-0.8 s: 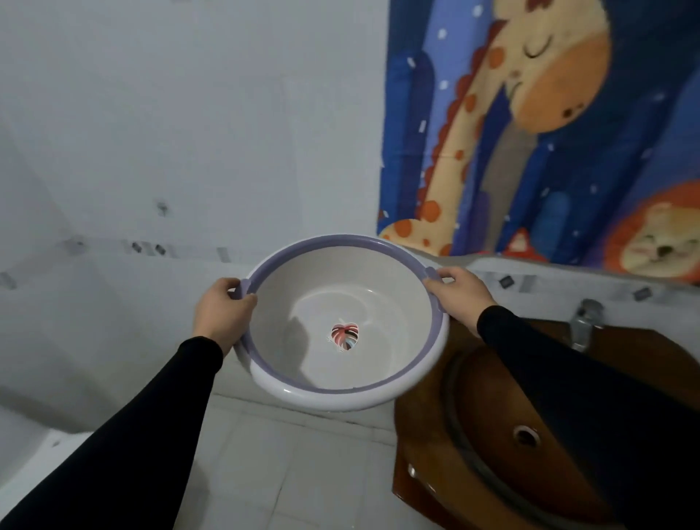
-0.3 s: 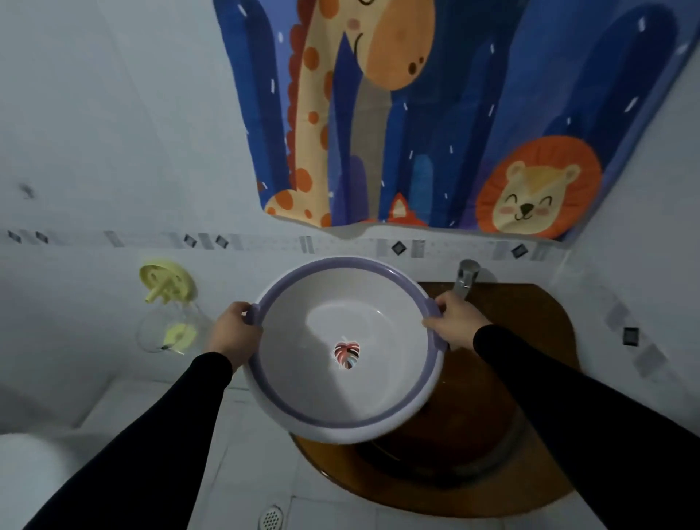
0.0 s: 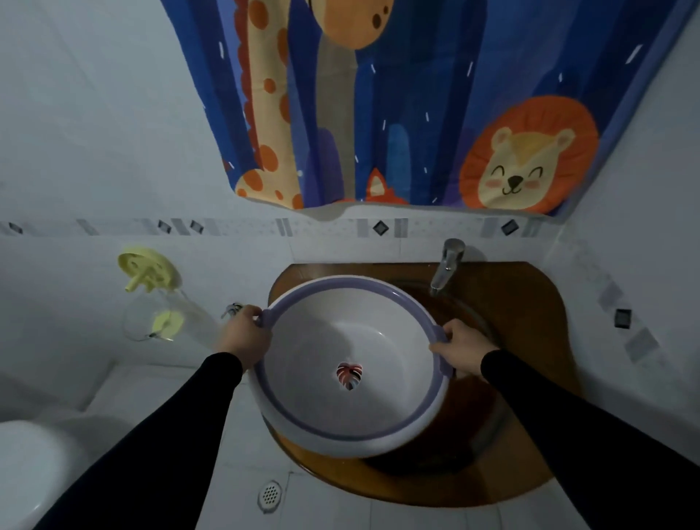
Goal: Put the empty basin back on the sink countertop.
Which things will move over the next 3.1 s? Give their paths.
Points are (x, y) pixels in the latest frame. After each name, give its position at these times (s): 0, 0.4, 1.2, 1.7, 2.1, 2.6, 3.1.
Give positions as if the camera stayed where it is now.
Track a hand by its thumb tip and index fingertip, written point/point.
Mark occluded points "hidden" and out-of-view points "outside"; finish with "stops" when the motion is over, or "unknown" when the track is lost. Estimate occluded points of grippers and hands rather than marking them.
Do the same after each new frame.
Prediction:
white plastic basin with purple rim: (350, 365) (387, 366) (407, 367) stops
left hand: (268, 322)/(265, 319) (321, 314)/(321, 311) (341, 346)/(341, 342) (337, 344)/(339, 320) (340, 344)/(341, 330) stops
right hand: (429, 343)/(436, 336) (461, 358)/(466, 356) (475, 350)/(481, 348) (474, 357)/(481, 365) (477, 352)/(482, 346) stops

